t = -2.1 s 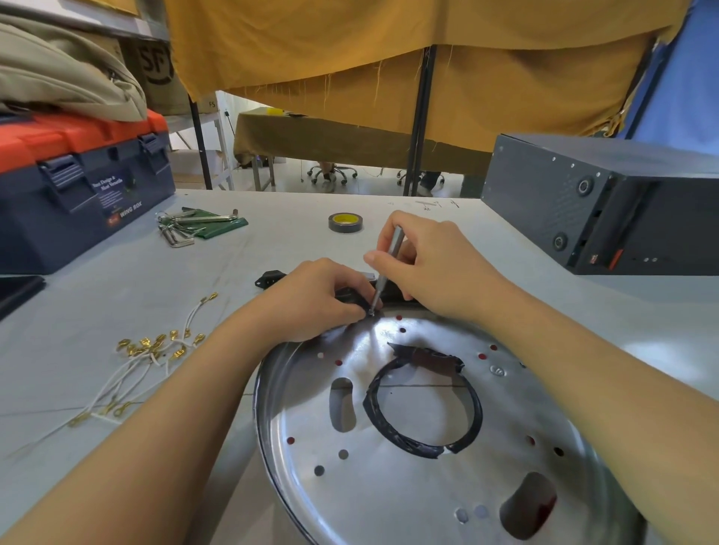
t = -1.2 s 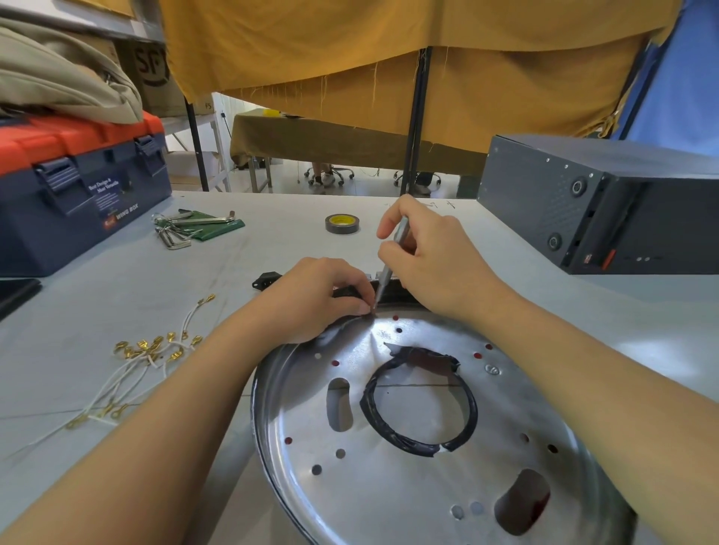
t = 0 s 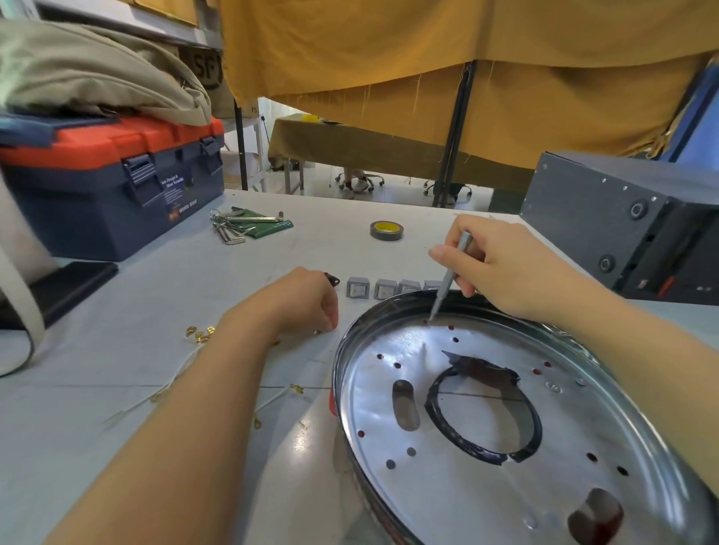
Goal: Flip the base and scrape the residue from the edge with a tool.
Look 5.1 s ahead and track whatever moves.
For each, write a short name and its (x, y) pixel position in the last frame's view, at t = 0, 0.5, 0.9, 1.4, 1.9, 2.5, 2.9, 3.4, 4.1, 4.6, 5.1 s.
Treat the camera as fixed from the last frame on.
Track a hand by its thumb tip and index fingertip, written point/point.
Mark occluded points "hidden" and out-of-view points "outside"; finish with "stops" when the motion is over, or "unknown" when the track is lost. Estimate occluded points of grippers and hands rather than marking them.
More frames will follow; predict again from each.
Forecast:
round metal cooker base with red shell: (500, 429) (503, 433) (496, 419) (493, 423) (471, 411) (480, 423) stops
slim gray screwdriver: (449, 275) (482, 271) (502, 270) (524, 273) (510, 276) (494, 278) (482, 276) (481, 278) (474, 277) (460, 275) (469, 277)
left hand: (325, 321)/(334, 324) (420, 312)/(448, 307) (405, 288)/(427, 295) (392, 293)/(421, 287) (366, 296)/(380, 286) (406, 294)/(423, 282) stops
right hand: (429, 240)/(444, 259) (469, 244)/(464, 267) (491, 251)/(485, 262) (519, 244)/(501, 271) (498, 255)/(490, 278) (478, 262)/(479, 278) (464, 272)/(468, 284) (461, 266)/(470, 282) (451, 271)/(468, 285) (435, 257)/(460, 284) (451, 265)/(470, 295)

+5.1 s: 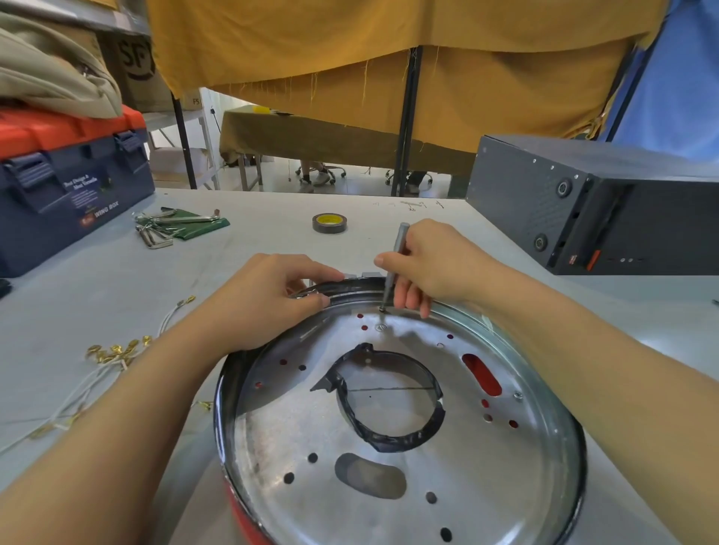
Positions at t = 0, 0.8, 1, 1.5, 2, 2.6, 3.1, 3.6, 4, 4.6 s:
slim gray screwdriver: (393, 266) (393, 267) (392, 264) (386, 282) (385, 285) (393, 270) stops
right hand: (375, 256)/(395, 285) (376, 263)/(388, 282) (376, 261)/(389, 276) (365, 257)/(386, 247) (386, 247)/(374, 240) (374, 257)/(366, 248) (367, 259)/(358, 246) (370, 262)/(366, 248) (373, 256)/(364, 213) (373, 268)/(364, 235)

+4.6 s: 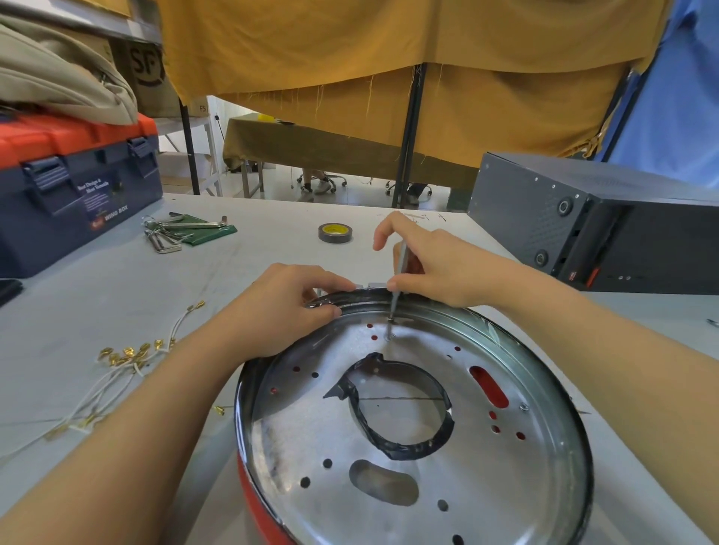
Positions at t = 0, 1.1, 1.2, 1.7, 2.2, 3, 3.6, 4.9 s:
slim gray screwdriver: (398, 280) (404, 282) (401, 282) (400, 282) (404, 284) (406, 284) (411, 283) (412, 272)
left hand: (339, 302)/(362, 282) (340, 302)/(360, 281) (339, 302)/(361, 282) (340, 303)/(360, 282) (354, 321)/(369, 309) (384, 309)/(397, 308) (390, 314)/(400, 309) (396, 314)/(397, 316)
right hand: (383, 279)/(375, 247) (378, 267)/(394, 265) (380, 271)/(386, 264) (375, 256)/(388, 263) (377, 260)/(393, 264) (390, 271)/(400, 275) (399, 271)/(404, 277) (403, 267)/(408, 269)

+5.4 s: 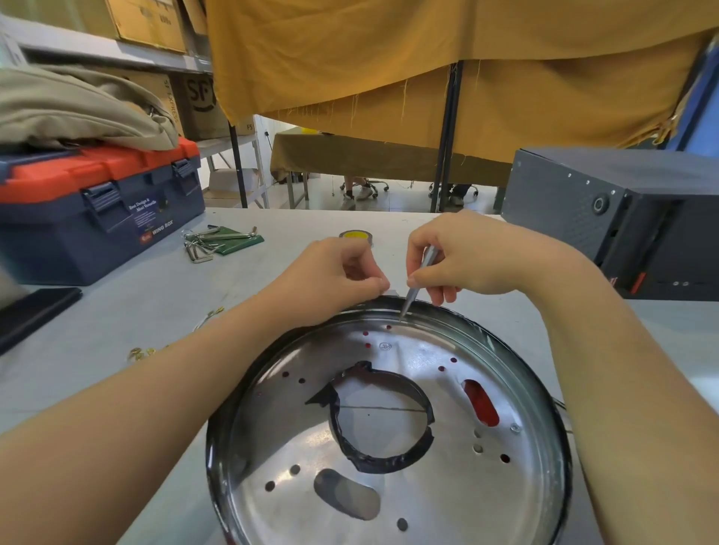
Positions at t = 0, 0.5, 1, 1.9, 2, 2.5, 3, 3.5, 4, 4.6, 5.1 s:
round metal cooker base with red shell: (386, 434) (386, 434) (386, 434) (390, 439) (390, 441) (423, 461) (378, 443) (358, 443) stops
slim gray screwdriver: (418, 280) (401, 292) (427, 285) (455, 291) (456, 291) (465, 285) (467, 286) (457, 295) (455, 305) stops
left hand: (386, 283)/(381, 285) (263, 313)/(270, 315) (244, 343)/(255, 346) (377, 304)/(406, 292) (374, 307)/(405, 293) (349, 314)/(333, 312) (323, 303)/(319, 304) (354, 310)/(341, 282) (425, 370)/(432, 292) stops
right hand: (401, 276)/(409, 280) (389, 286)/(393, 292) (420, 284)/(421, 285) (446, 265)/(437, 289) (444, 266)/(436, 289) (457, 260)/(447, 281) (455, 264)/(447, 283) (437, 268)/(442, 297) (435, 271)/(448, 305) (428, 276)/(447, 308) (425, 279)/(443, 313)

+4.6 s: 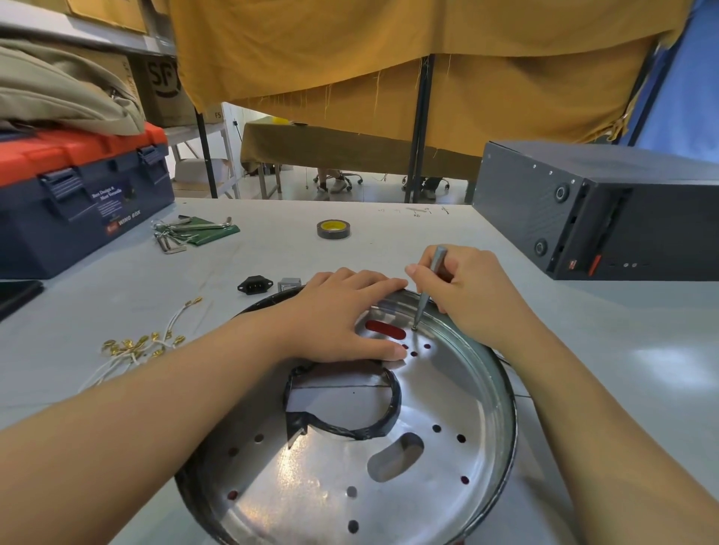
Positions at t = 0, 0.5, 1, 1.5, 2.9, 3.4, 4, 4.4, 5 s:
right hand: (408, 259)/(426, 288) (405, 261)/(422, 292) (405, 263)/(442, 285) (408, 266)/(431, 287) (395, 268)/(417, 284) (399, 274)/(418, 296) (410, 275)/(414, 277) (403, 255)/(429, 280) (411, 272)/(428, 297)

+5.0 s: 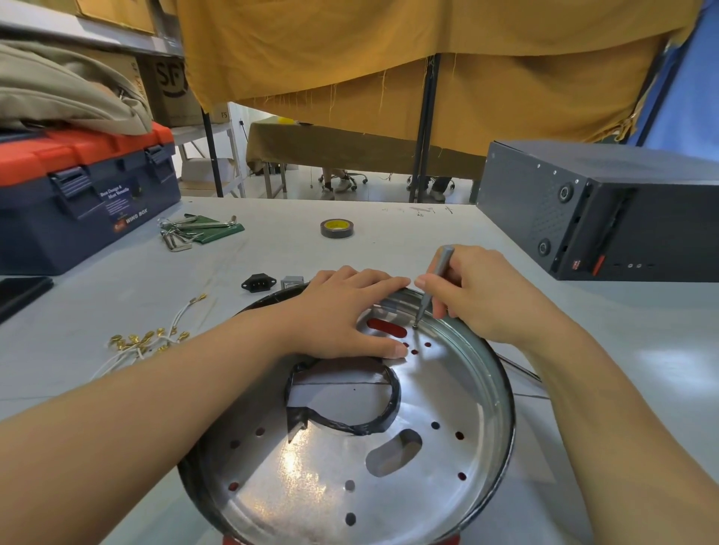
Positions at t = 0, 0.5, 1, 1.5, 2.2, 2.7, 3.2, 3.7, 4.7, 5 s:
slim gray screwdriver: (433, 284) (430, 283) (427, 283) (426, 282) (431, 281) (435, 286) (434, 284) (436, 283) (461, 259) (452, 244)
small screw: (416, 327) (416, 327) (416, 327) (416, 327) (416, 327) (416, 327) (413, 326) (412, 325) (417, 306) (388, 264)
left hand: (407, 344)/(414, 273) (408, 344)/(414, 274) (408, 344)/(415, 272) (407, 345)/(414, 273) (407, 345)/(412, 272) (407, 328)/(414, 313) (407, 321)/(420, 312) (408, 319)/(422, 310) (417, 301)/(421, 306) (388, 253)/(391, 254)
right hand: (412, 271)/(429, 296) (413, 272)/(417, 288) (410, 262)/(414, 285) (412, 268)/(415, 275) (419, 261)/(421, 272) (422, 264)/(422, 280) (420, 272)/(421, 288) (426, 267)/(429, 288) (455, 232)/(453, 263) (432, 236)/(421, 262)

